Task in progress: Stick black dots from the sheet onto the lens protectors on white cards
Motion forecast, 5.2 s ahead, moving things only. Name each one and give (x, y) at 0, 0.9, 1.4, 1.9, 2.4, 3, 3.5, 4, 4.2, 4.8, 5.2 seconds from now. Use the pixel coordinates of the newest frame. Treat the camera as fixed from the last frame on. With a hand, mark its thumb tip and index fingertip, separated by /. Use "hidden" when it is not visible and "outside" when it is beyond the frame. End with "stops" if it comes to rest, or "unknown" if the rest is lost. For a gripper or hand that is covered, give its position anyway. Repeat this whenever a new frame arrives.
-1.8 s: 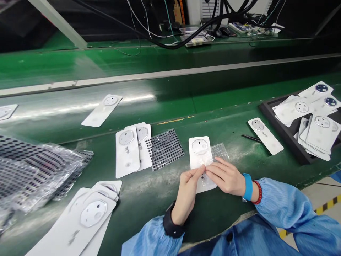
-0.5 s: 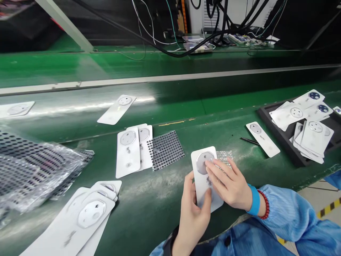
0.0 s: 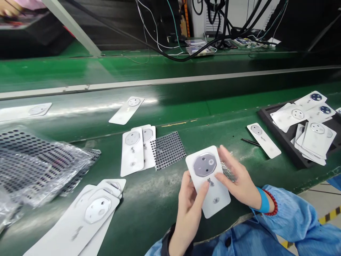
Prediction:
white card with lens protector: (208, 181) (211, 180) (216, 184) (194, 177) (216, 181) (219, 184) (215, 179) (326, 130) (322, 132) stops
clear sheet with few black dots: (228, 168) (216, 153) (213, 155) (223, 161) (226, 157) (226, 157) (226, 157) (226, 157) (226, 157) (219, 158) (218, 156)
left hand: (208, 179)/(202, 171) (211, 168)/(215, 171) (210, 166)/(215, 171) (192, 169)/(177, 153) (213, 177)/(214, 168) (211, 175)/(210, 167) (209, 171)/(205, 170) (205, 165)/(202, 162) (198, 163)/(196, 162) (212, 168)/(212, 174) (211, 169)/(213, 171)
right hand: (217, 175)/(214, 152) (216, 163)/(211, 157) (215, 168)/(211, 169) (224, 159)/(223, 162) (217, 170)/(209, 174) (218, 180)/(207, 173) (220, 184)/(215, 162) (330, 123)/(331, 122) (309, 129)/(313, 125) (220, 171)/(216, 169) (213, 179)/(211, 177)

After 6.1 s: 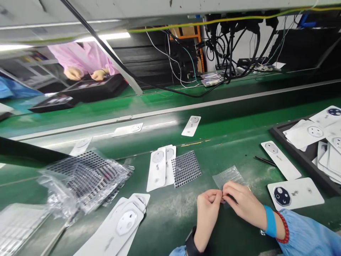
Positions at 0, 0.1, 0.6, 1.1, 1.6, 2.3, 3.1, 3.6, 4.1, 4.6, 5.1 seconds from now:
white card with lens protector: (191, 126) (191, 126) (191, 126) (200, 122) (201, 121) (233, 201) (226, 209) (215, 212) (179, 232) (207, 212) (211, 213)
sheet full of black dots: (186, 169) (186, 169) (186, 169) (186, 169) (186, 169) (186, 169) (186, 169) (186, 169) (186, 167) (205, 188) (211, 186)
left hand: (223, 191)/(226, 199) (223, 191)/(226, 200) (223, 186)/(225, 192) (204, 133)/(200, 132) (204, 122)/(201, 120) (232, 203)/(225, 187) (224, 193)/(219, 187) (211, 194)/(204, 189) (173, 211)/(179, 210) (203, 197)/(207, 197) (205, 196)/(209, 199)
right hand: (225, 194)/(225, 201) (226, 195)/(225, 201) (225, 193)/(221, 199) (227, 191)/(228, 197) (238, 179)/(235, 183) (237, 189)/(230, 191) (235, 199)/(225, 188) (227, 191)/(218, 182) (191, 178)/(190, 180) (208, 200)/(204, 200) (209, 198)/(206, 201)

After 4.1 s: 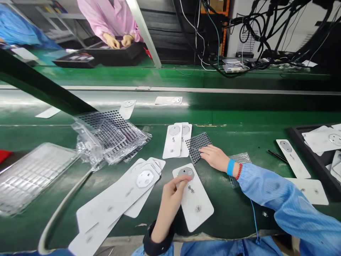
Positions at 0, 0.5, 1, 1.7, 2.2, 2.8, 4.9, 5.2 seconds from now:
white card with lens protector: (193, 196) (217, 187) (220, 190) (192, 190) (228, 194) (231, 205) outside outside
white card with lens protector: (168, 100) (168, 100) (168, 100) (168, 100) (168, 100) (168, 100) (200, 97) (199, 101)
sheet full of black dots: (199, 146) (219, 167) (223, 167) (217, 166) (214, 165) stops
left hand: (187, 179)/(191, 180) (217, 173)/(219, 175) (219, 173)/(221, 177) (191, 178)/(176, 168) (229, 184)/(229, 181) (230, 183)/(229, 176) (201, 106)/(197, 103) unknown
right hand: (203, 157)/(201, 158) (222, 176)/(218, 176) (223, 175)/(219, 177) (220, 169)/(220, 173) (237, 176)/(228, 178) (238, 189)/(225, 175) unknown

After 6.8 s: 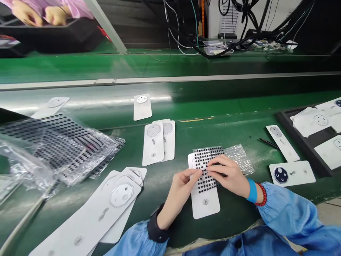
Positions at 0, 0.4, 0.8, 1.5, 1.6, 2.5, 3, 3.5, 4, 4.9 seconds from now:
white card with lens protector: (204, 186) (206, 183) (207, 183) (180, 177) (180, 181) (209, 187) (196, 183) (198, 188) (208, 195) (207, 194)
sheet full of black dots: (209, 168) (211, 168) (213, 170) (212, 169) (213, 169) (215, 158) (215, 158) (212, 160) (215, 172) (217, 159)
left hand: (204, 171)/(206, 174) (208, 175)/(211, 178) (208, 175)/(212, 179) (180, 170)/(176, 164) (176, 172)/(159, 157) (207, 183)/(203, 173) (196, 173)/(190, 172) (199, 171)/(204, 176) (207, 176)/(212, 180) (204, 182)/(200, 174)
right hand: (209, 174)/(205, 175) (208, 172)/(205, 176) (208, 173)/(208, 178) (213, 168)/(214, 173) (215, 166)/(215, 171) (218, 188)/(207, 178) (212, 181)/(210, 155) (210, 177)/(205, 169) (210, 173)/(207, 177) (217, 172)/(214, 178)

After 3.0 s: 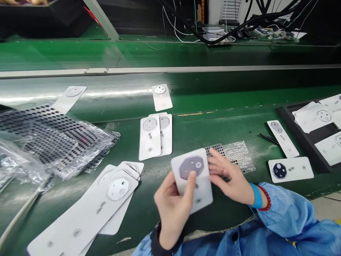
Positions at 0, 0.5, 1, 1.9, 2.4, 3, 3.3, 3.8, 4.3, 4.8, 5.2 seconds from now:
white card with lens protector: (192, 181) (196, 185) (206, 191) (203, 191) (223, 200) (226, 207) (248, 175) outside (336, 142) stops
white card with lens protector: (162, 97) (162, 97) (162, 97) (162, 97) (162, 97) (162, 97) (162, 97) (180, 107) (191, 112) (197, 163) (201, 168)
sheet full of black dots: (214, 155) (210, 156) (213, 168) (215, 156) (215, 156) (215, 156) (215, 156) (215, 156) (215, 160) (207, 165) (211, 167)
left hand: (194, 170)/(188, 168) (197, 167)/(202, 171) (205, 172)/(210, 176) (201, 178)/(198, 170) (217, 185)/(215, 175) (214, 184)/(213, 176) (229, 148)/(231, 148) unknown
right hand: (209, 177)/(208, 151) (208, 173)/(203, 164) (208, 169)/(205, 173) (214, 168)/(212, 175) (224, 178)/(212, 180) (230, 186)/(217, 175) (257, 166)/(260, 138) (340, 138)/outside (212, 179)/(208, 172) (207, 178)/(203, 169) (208, 168)/(202, 170)

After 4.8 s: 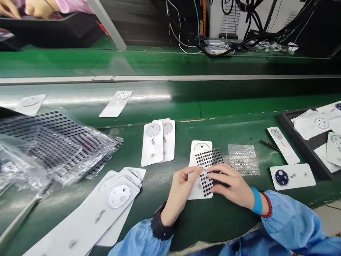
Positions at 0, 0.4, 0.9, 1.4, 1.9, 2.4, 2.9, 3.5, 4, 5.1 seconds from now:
white card with lens protector: (200, 169) (204, 174) (184, 164) (214, 174) (213, 173) (207, 175) (206, 184) (204, 194) (190, 184) (204, 194)
sheet full of black dots: (210, 171) (214, 173) (216, 176) (228, 170) (228, 170) (228, 170) (216, 171) (217, 171) (218, 174) (219, 164)
left hand: (205, 168)/(207, 169) (207, 170)/(210, 175) (190, 164)/(177, 151) (213, 181)/(203, 169) (212, 183)/(207, 166) (207, 177)/(202, 167) unknown
right hand: (210, 185)/(205, 175) (210, 174)/(204, 177) (214, 173)/(213, 180) (218, 166)/(211, 167) (220, 168)/(210, 165) (217, 178)/(204, 169) (216, 171)/(211, 169) (214, 175)/(209, 176) (214, 170)/(212, 174) (211, 182)/(202, 173)

